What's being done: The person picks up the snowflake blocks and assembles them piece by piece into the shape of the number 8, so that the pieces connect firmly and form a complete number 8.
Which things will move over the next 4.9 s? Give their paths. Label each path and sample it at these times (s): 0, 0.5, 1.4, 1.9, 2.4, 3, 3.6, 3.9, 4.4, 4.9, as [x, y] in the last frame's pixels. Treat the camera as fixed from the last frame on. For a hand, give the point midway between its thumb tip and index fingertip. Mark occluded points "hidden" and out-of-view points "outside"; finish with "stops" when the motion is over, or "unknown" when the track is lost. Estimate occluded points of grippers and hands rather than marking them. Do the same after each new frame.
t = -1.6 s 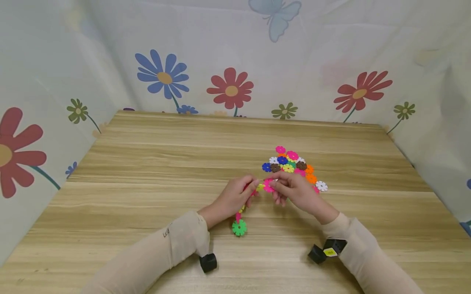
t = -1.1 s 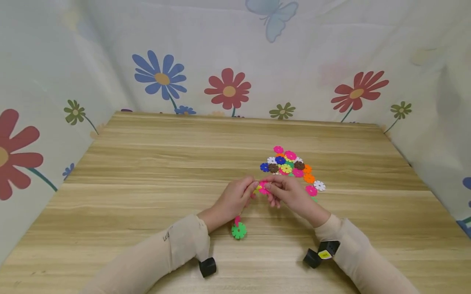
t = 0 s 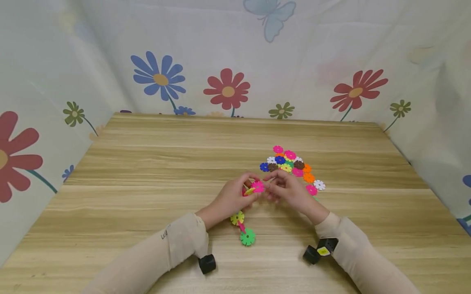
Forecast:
pink snowflake block: [258, 187] [254, 184] [254, 186] [254, 185] [252, 185] [251, 183] [251, 183] [251, 184] [249, 181] [243, 186]
white snowflake block: hidden [276, 176] [277, 176] [277, 178] [276, 181] [266, 180] [261, 183] [260, 183] [259, 180] [257, 184]
right hand: [260, 182] [274, 174] [272, 175] [272, 178] [271, 178] [264, 180] [257, 183] [257, 184] [257, 181] [252, 185]

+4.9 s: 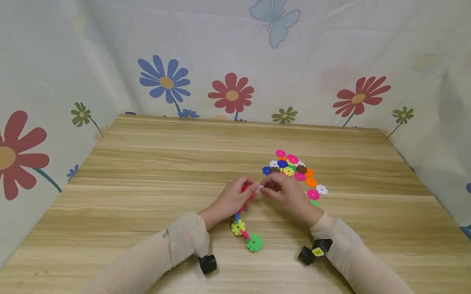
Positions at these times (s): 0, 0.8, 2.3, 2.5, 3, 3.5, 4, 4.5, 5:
white snowflake block: [260, 187] [256, 185] [256, 186] [255, 185] [256, 186] [256, 188] [255, 186] [250, 187] [248, 188]
brown snowflake block: [275, 170] [275, 170] [276, 171] [275, 173] [265, 181] [262, 185] [260, 183] [257, 185] [256, 186]
right hand: [255, 188] [276, 171] [274, 169] [273, 171] [263, 177] [259, 183] [259, 179] [263, 177] [280, 167]

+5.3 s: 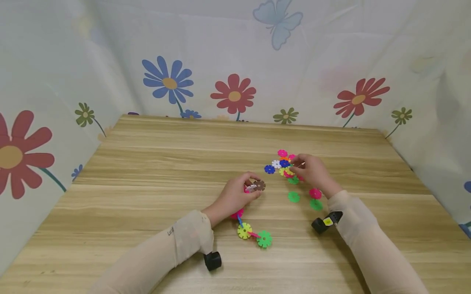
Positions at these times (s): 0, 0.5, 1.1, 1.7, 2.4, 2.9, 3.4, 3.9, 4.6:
yellow snowflake block: [288, 171] [289, 169] [287, 168] [277, 177] [268, 185] [266, 184] [266, 183] [263, 185] [261, 184]
right hand: [285, 166] [282, 170] [285, 170] [274, 179] [266, 187] [264, 188] [263, 184] [263, 184] [282, 171]

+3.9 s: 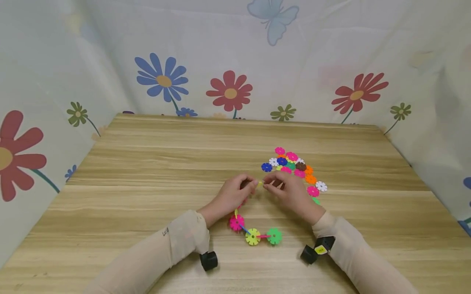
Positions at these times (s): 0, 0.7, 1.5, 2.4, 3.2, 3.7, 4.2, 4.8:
yellow snowflake block: [259, 185] [258, 183] [257, 182] [257, 182] [256, 183] [252, 183] [248, 183] [247, 184]
pink snowflake block: [286, 170] [285, 171] [286, 170] [270, 176] [261, 182] [260, 181] [256, 180] [256, 182]
right hand: [259, 183] [279, 170] [279, 170] [264, 174] [257, 181] [259, 176] [279, 171] [288, 164]

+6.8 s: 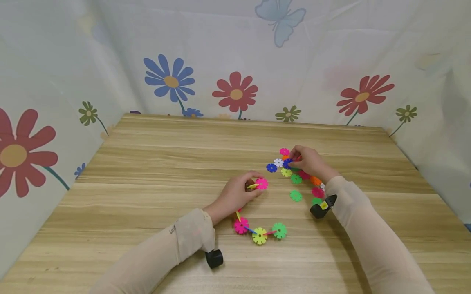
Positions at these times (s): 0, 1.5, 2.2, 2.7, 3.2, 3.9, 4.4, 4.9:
pink snowflake block: [262, 184] [261, 183] [260, 182] [260, 182] [252, 184] [248, 182] stops
dark blue snowflake block: [288, 163] [274, 180] [269, 185] [269, 182] [267, 184] [261, 180] stops
right hand: [284, 161] [271, 183] [267, 189] [266, 185] [265, 183] [291, 176] stops

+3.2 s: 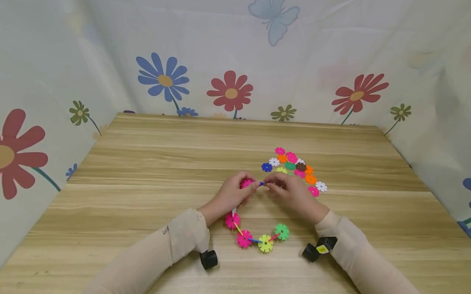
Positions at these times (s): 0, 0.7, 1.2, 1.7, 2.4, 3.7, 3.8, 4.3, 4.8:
green snowflake block: [291, 177] [291, 177] [291, 177] [291, 177] [283, 174] [264, 184] stops
right hand: [260, 183] [286, 176] [286, 176] [286, 176] [280, 172] [259, 180] stops

